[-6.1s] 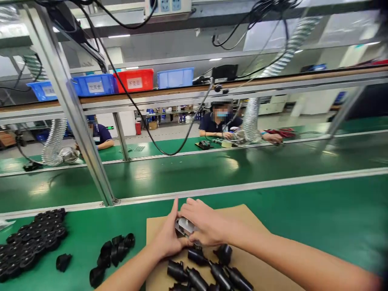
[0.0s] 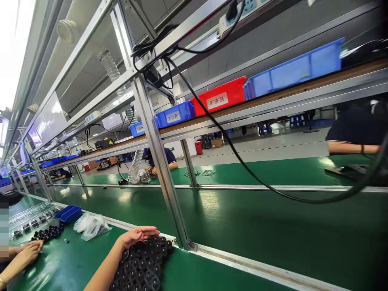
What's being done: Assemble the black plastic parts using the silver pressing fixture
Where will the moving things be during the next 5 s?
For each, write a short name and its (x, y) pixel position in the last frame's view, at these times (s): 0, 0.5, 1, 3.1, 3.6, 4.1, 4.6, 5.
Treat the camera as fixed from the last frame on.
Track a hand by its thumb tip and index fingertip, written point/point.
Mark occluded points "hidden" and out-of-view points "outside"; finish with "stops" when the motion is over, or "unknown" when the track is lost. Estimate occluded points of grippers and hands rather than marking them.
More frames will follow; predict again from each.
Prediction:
cluster of round black parts: (142, 263) (159, 288) outside outside stops
left hand: (141, 235)/(156, 228) (160, 241)/(169, 239) (162, 232)/(167, 233) outside unknown

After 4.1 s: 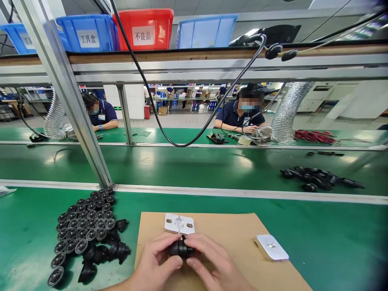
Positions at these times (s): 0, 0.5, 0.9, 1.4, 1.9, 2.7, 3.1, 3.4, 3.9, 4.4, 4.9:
round black plastic housing: (176, 249) (175, 253) (177, 256) (176, 253) (176, 256) (178, 257) (181, 251) (187, 226) (180, 213) (174, 202) (174, 202)
black tapered plastic cap: (186, 248) (184, 252) (189, 255) (187, 252) (186, 255) (190, 256) (193, 249) (197, 227) (184, 210) (174, 198) (174, 198)
round black plastic housing: hidden hidden hidden hidden hidden hidden hidden hidden hidden (112, 196) (118, 201)
left hand: (183, 261)/(183, 238) (185, 264)/(186, 241) (189, 271)/(189, 247) (184, 263)/(184, 244) (188, 269)/(186, 247) (185, 268)/(185, 250) (178, 262)/(185, 244) (180, 259)/(186, 236) (110, 192)/(108, 190) (117, 195)/(115, 189) (120, 208)/(125, 197)
right hand: (193, 258)/(186, 245) (193, 257)/(183, 248) (192, 262)/(186, 256) (190, 259)/(185, 249) (195, 261)/(183, 258) (194, 265)/(185, 249) (193, 259)/(188, 243) (190, 231)/(188, 224) (157, 209)/(154, 202) (135, 216)/(137, 223) (133, 222)/(128, 220)

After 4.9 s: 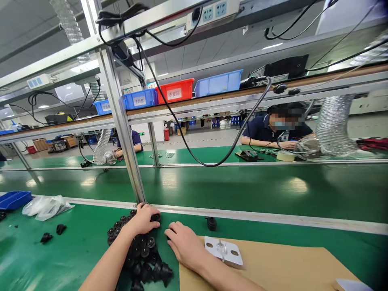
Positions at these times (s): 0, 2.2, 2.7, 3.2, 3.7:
round black plastic housing: (155, 218) (212, 263) (214, 269) (215, 273) (223, 287)
black tapered plastic cap: hidden (229, 262) (227, 270) (227, 273) (237, 290)
left hand: (158, 225)/(161, 214) (219, 272)/(218, 250) (226, 282)/(225, 260) (230, 288)/(226, 266) outside/(231, 278)
right hand: (172, 241)/(167, 239) (235, 269)/(226, 257) (231, 277)/(225, 267) (240, 281)/(228, 277) (239, 284)/outside

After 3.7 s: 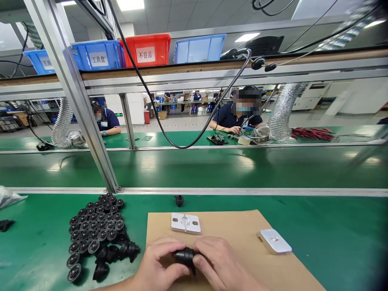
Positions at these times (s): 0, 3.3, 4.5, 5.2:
round black plastic housing: (181, 256) (189, 201) stops
black tapered plastic cap: (191, 258) (188, 197) stops
black tapered plastic cap: hidden (198, 227) (185, 246) (185, 247)
right hand: (194, 252)/(194, 258) (197, 236)/(190, 220) (191, 249)/(181, 241) (191, 251)/(180, 244)

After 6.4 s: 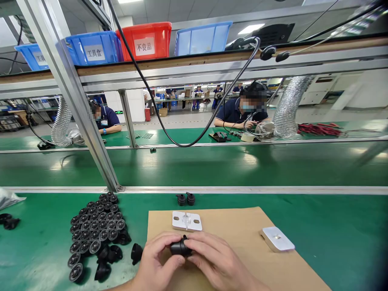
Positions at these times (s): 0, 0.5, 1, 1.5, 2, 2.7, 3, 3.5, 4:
round black plastic housing: (176, 248) (182, 258) (178, 242) (179, 240) (196, 211) (197, 203) stops
black tapered plastic cap: (186, 247) (191, 258) (190, 243) (191, 242) (206, 212) (202, 205) (204, 203) (202, 200) (196, 197)
black tapered plastic cap: (136, 253) (136, 253) (136, 253) (136, 253) (136, 253) (154, 254) (162, 255) (175, 256) (181, 253)
left hand: (183, 256)/(183, 240) (189, 267)/(189, 247) (180, 253)/(178, 229) (176, 249)/(177, 229) (186, 268)/(184, 235) (137, 251)/(145, 245) (135, 247)/(147, 242) (179, 272)/(186, 250) (190, 264)/(185, 239)
right hand: (195, 251)/(184, 244) (191, 254)/(197, 267) (192, 249)/(185, 238) (194, 248)/(186, 237) (206, 219)/(201, 208) (202, 208)/(199, 194) (201, 203)/(198, 195) (204, 199)/(199, 195) (192, 234)/(186, 219)

